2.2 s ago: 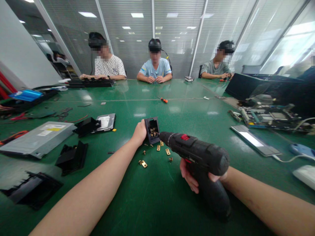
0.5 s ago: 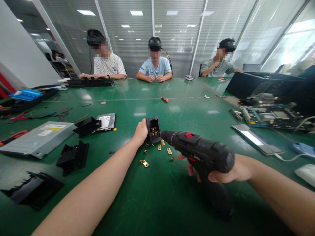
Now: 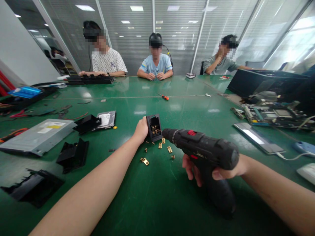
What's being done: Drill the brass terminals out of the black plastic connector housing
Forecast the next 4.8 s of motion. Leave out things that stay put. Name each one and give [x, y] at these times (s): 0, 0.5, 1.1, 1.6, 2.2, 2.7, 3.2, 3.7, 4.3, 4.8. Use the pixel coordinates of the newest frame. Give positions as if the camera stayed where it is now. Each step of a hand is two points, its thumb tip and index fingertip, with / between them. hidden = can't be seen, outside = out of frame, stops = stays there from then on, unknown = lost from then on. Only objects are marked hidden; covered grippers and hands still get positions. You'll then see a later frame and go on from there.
right hand: [217, 184]/[187, 167] [209, 178]/[185, 147] [191, 171]/[179, 141] [189, 183]/[180, 146] [192, 175]/[180, 141] [192, 179]/[180, 144] [191, 176]/[180, 145] [191, 177]/[180, 143] [190, 176]/[180, 147] [190, 177]/[181, 149]

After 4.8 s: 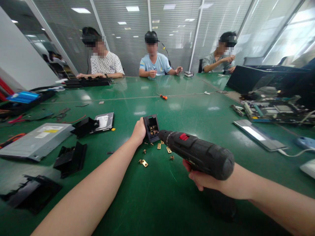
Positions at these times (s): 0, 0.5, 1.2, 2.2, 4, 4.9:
right hand: [189, 179]/[179, 150] [190, 179]/[179, 149] [189, 179]/[179, 152] [189, 179]/[179, 146] [190, 178]/[179, 143] [189, 178]/[178, 146]

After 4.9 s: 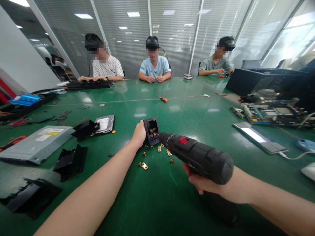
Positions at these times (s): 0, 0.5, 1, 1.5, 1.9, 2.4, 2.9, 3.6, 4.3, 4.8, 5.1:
right hand: [190, 181]/[179, 149] [191, 182]/[179, 148] [190, 182]/[179, 155] [190, 182]/[183, 163] [190, 182]/[180, 156] [190, 183]/[179, 153] [190, 182]/[179, 154] [191, 183]/[179, 153] [190, 183]/[181, 158] [190, 184]/[186, 166] [190, 184]/[181, 158]

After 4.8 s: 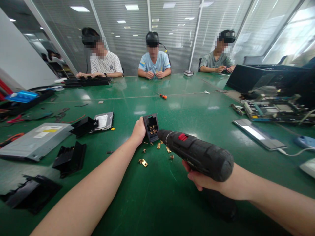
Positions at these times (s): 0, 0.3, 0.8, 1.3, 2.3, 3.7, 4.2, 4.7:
right hand: [189, 180]/[185, 163] [189, 180]/[180, 155] [189, 179]/[178, 145] [186, 179]/[176, 144] [187, 179]/[175, 142] [187, 178]/[178, 138] stops

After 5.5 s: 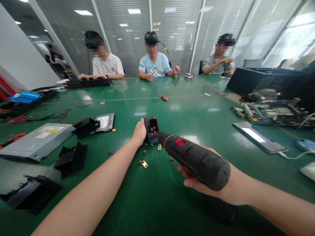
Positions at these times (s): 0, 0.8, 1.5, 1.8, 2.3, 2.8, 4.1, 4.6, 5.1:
black and red cordless drill: [199, 169] [200, 165] [197, 163] [196, 163] [197, 163] [199, 162] [202, 162] stops
right hand: [184, 185]/[176, 140] [188, 180]/[177, 139] [189, 181]/[179, 155] [188, 181]/[179, 140] [188, 182]/[179, 157] [188, 181]/[176, 144] [188, 179]/[178, 145] [188, 178]/[178, 142] [188, 178]/[177, 141]

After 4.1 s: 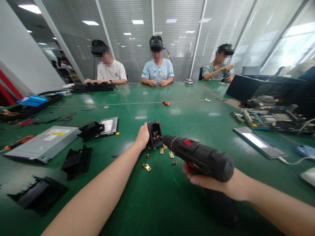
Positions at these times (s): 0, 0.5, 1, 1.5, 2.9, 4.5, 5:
right hand: [191, 181]/[181, 148] [191, 181]/[180, 146] [191, 181]/[180, 145] [192, 181]/[182, 144] [200, 172]/[196, 145] [196, 193]/[185, 169] [195, 193]/[180, 159]

